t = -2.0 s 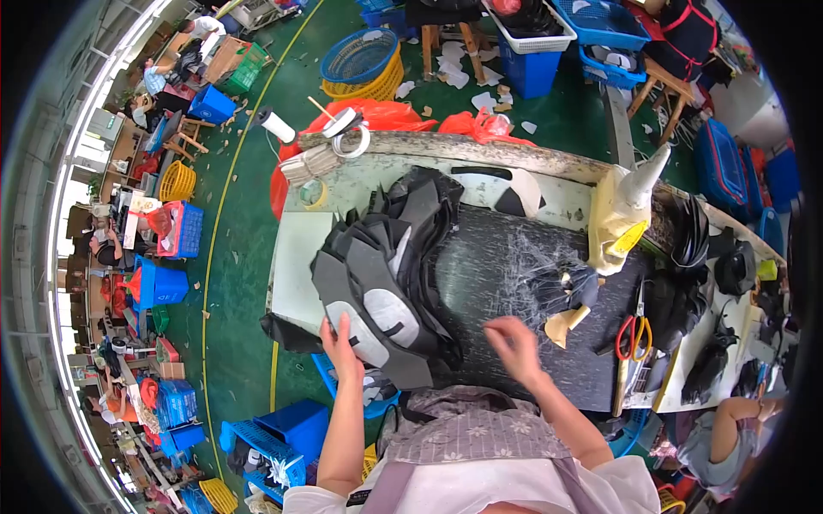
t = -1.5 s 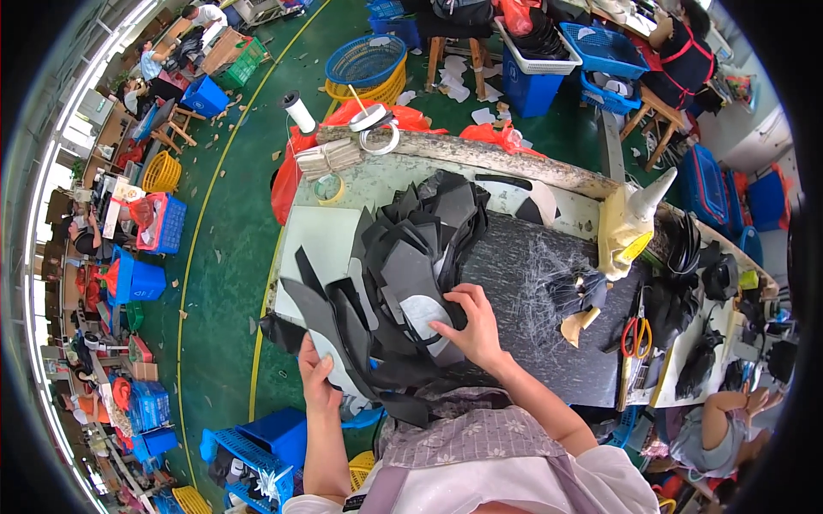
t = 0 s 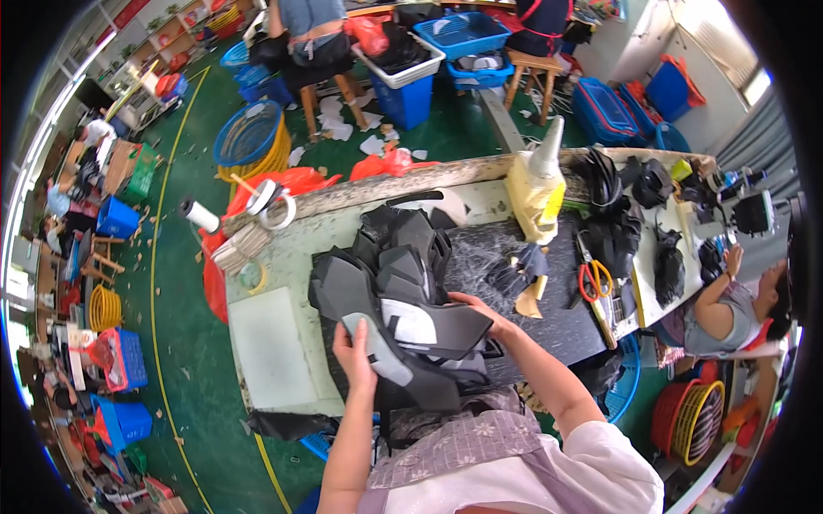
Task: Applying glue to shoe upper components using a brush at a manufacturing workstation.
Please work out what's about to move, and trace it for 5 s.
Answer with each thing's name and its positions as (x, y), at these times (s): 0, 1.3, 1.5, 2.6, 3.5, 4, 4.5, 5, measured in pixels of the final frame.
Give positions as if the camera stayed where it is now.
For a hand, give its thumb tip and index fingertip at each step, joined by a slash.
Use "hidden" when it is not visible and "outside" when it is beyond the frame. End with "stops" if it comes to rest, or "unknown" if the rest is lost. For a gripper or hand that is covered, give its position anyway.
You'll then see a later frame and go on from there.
yellow glue brush: hidden (440, 286) (404, 245) (454, 360) (575, 240) (527, 240) (442, 341) (479, 333)
black shoe upper with grey patch: (377, 350) (406, 338) (405, 340) (392, 337) (257, 272) (262, 256) stops
black shoe upper with grey patch: hidden hidden hidden hidden hidden (394, 363) (411, 368) (396, 349)
left hand: (360, 322)/(358, 316) (391, 330)/(367, 305) (392, 333)/(364, 305) (372, 345)/(354, 324) (233, 276)/(237, 275) (361, 343)/(349, 326) (383, 346)/(364, 337) (345, 320)/(331, 317)
right hand: (453, 309)/(444, 295) (442, 273)/(439, 279) (413, 235)/(411, 240) (456, 374)/(462, 361) (576, 234)/(574, 237) (538, 219)/(533, 230) (432, 346)/(440, 334) (473, 337)/(478, 327)

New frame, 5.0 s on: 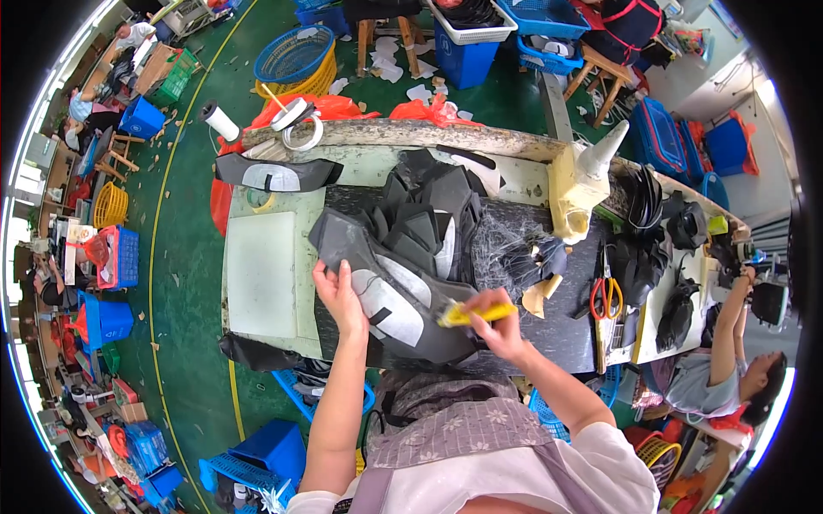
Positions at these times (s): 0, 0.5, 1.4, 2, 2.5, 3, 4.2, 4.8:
yellow glue brush: (478, 314) (443, 350) (595, 246) (515, 229) (407, 235) (415, 255) (461, 272) (448, 273)
black shoe upper with grey patch: (387, 306) (385, 302) (274, 197) (264, 195) stops
black shoe upper with grey patch: hidden hidden (399, 292) (399, 292) (408, 286) (407, 288) (400, 289) (265, 308)
left hand: (342, 262)/(328, 255) (344, 274)/(333, 252) (213, 206)/(213, 200) (360, 284)/(344, 267) (380, 281)/(351, 264) (375, 277)/(356, 267) (363, 288)/(351, 264) (231, 306)/(224, 288)
right hand: (470, 316)/(479, 307) (436, 367)/(442, 354) (589, 233)/(587, 234) (521, 216)/(518, 223) (400, 238)/(408, 232) (407, 264)/(416, 249) (455, 273)/(458, 271) (440, 273)/(445, 270)

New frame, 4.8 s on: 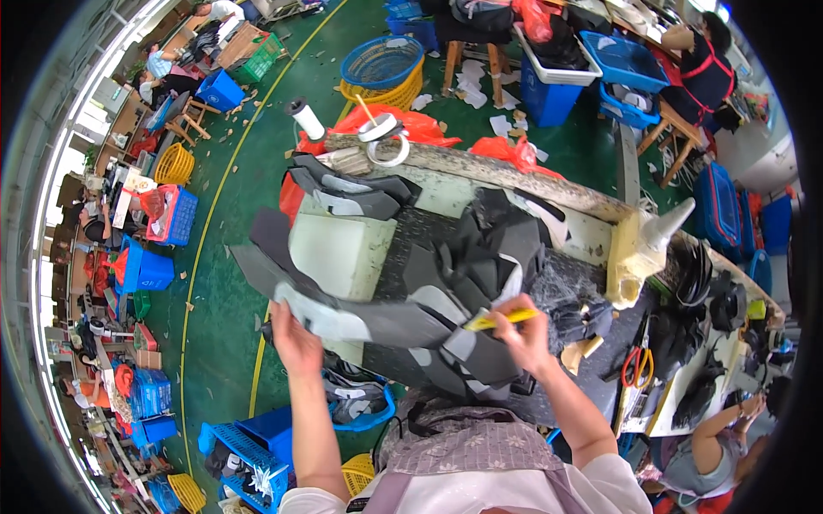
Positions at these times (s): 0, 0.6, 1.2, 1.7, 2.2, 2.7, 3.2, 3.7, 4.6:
yellow glue brush: (502, 319) (642, 321) (592, 295) (475, 243) (484, 285) (528, 353) (512, 348) (487, 333) (497, 368)
black shoe upper with grey patch: (323, 315) (328, 218) stops
black shoe upper with grey patch: hidden (458, 308) (458, 308) (445, 320) (452, 320) (448, 322) (437, 326) (342, 302) (324, 241)
stack of black shoe uppers: (473, 296) (473, 296) (473, 296) (473, 296) (473, 296) (473, 296) (473, 296) (473, 296) (436, 327)
left hand: (288, 304)/(284, 284) (312, 228)/(300, 228) (450, 309)/(421, 271) (445, 317)/(413, 276) (427, 307)/(405, 260) (406, 305)/(389, 268) (403, 316)/(388, 284) (310, 298)/(299, 274) (373, 319)/(381, 303)
right hand: (494, 317)/(500, 315) (643, 315)/(640, 317) (604, 280)/(596, 290) (471, 234)/(477, 239) (484, 282)/(484, 281) (533, 343)/(532, 347) (509, 346)/(508, 342) (479, 335)/(485, 329) (466, 375)/(475, 368)

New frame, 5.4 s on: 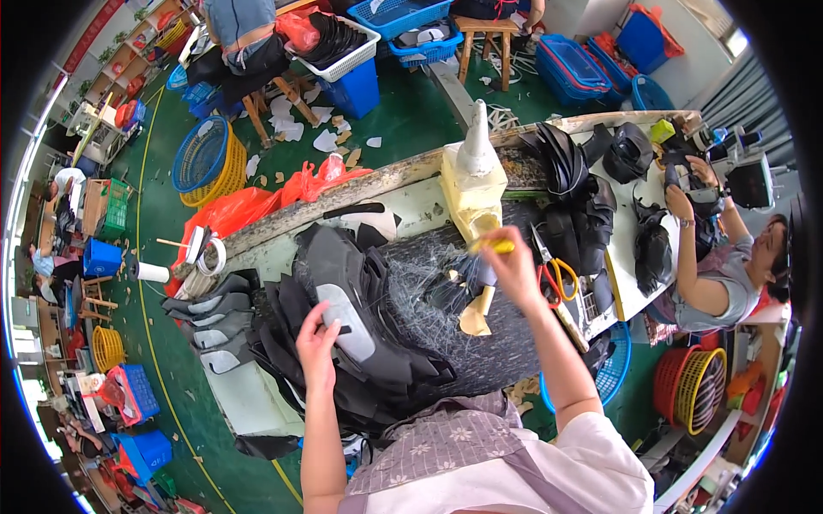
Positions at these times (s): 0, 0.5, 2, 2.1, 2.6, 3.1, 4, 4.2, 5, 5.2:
yellow glue brush: (494, 245) (450, 243) (400, 269) (409, 268) (512, 241) (503, 224) (425, 350) (410, 340) (412, 348) (400, 298)
black shoe upper with grey patch: (345, 321) (354, 323) (318, 362) (288, 369) (220, 373) stops
black shoe upper with grey patch: hidden hidden (361, 316) (361, 316) (361, 316) (359, 321) (358, 324) (350, 322) (349, 340) (344, 359)
left hand: (341, 325)/(324, 302) (344, 323)/(329, 300) (294, 377)/(274, 349) (268, 386)/(247, 361) (211, 389)/(209, 386) (344, 316)/(327, 294) (346, 319)/(341, 297) (343, 322)/(329, 297) (339, 354)/(323, 333) (331, 375)/(313, 354)
right hand: (482, 247)/(486, 240) (451, 224)/(452, 236) (399, 258)/(397, 257) (409, 257)/(407, 257) (513, 237)/(512, 239) (500, 209)/(500, 222) (423, 342)/(427, 339) (413, 356)/(416, 345) (407, 366)/(411, 359) (395, 321)/(397, 314)

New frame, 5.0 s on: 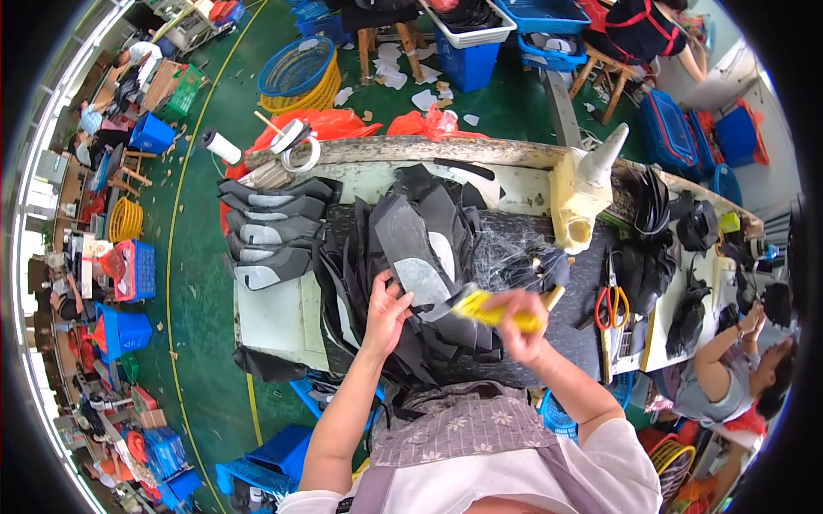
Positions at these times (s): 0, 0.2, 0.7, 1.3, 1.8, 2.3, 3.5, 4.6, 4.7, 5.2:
yellow glue brush: (496, 312) (500, 262) (537, 272) (605, 224) (459, 210) (526, 265) (481, 333) (509, 277) (514, 274) (587, 225)
black shoe upper with grey patch: (422, 287) (415, 303) (251, 299) (252, 290) stops
black shoe upper with grey patch: (442, 257) (442, 257) (442, 257) (442, 257) (439, 269) (433, 271) (430, 270) (231, 319) (233, 314) (248, 310)
left hand: (411, 296)/(400, 271) (401, 313)/(387, 286) (232, 311)/(232, 305) (411, 272)/(402, 245) (426, 261)/(417, 247) (423, 263)/(420, 246) (419, 263)/(420, 239) (213, 334)/(207, 317) (219, 328)/(216, 317) (405, 300)/(405, 273)
right hand: (485, 329)/(492, 323) (487, 282)/(491, 276) (544, 268)/(541, 270) (604, 212)/(602, 229) (454, 216)/(459, 215) (534, 254)/(534, 257) (477, 343)/(484, 336) (511, 273)/(510, 273) (517, 268)/(517, 269) (581, 221)/(586, 228)

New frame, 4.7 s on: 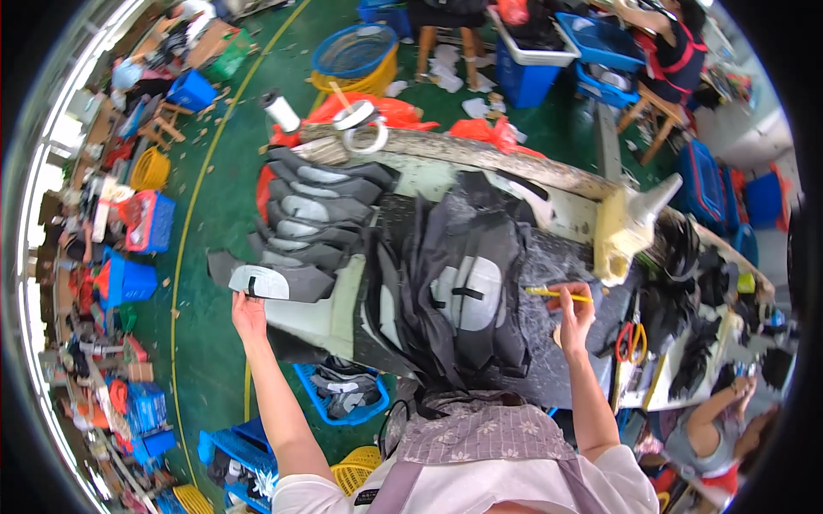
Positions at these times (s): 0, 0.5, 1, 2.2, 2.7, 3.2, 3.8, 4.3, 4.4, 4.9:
yellow glue brush: (558, 294) (625, 262) (633, 271) (623, 307) (631, 304) (539, 268) (633, 303) (531, 285) (535, 329) (506, 330)
yellowish glue container with cone top: (625, 231) (625, 231) (625, 231) (644, 269) stops
black shoe upper with grey patch: (261, 281) (280, 280) stops
black shoe upper with grey patch: (476, 293) (476, 293) (477, 294) hidden (477, 292) (476, 297) (492, 317) (481, 280) (479, 281) (485, 279)
left hand: (243, 293)/(242, 281) (453, 300)/(457, 274) (470, 277)/(463, 250) (629, 280)/(661, 238) (474, 272)/(474, 252) (472, 289)/(460, 256) (484, 311)/(492, 281) (472, 263)/(472, 241) stops
right hand: (562, 290)/(561, 290) (621, 256)/(623, 264) (633, 266)/(631, 267) (619, 302)/(625, 299) (631, 302)/(633, 297) (541, 261)/(542, 263) (629, 298)/(632, 301) (535, 287)/(535, 286) (531, 325)/(536, 323) (502, 338)/(510, 326)

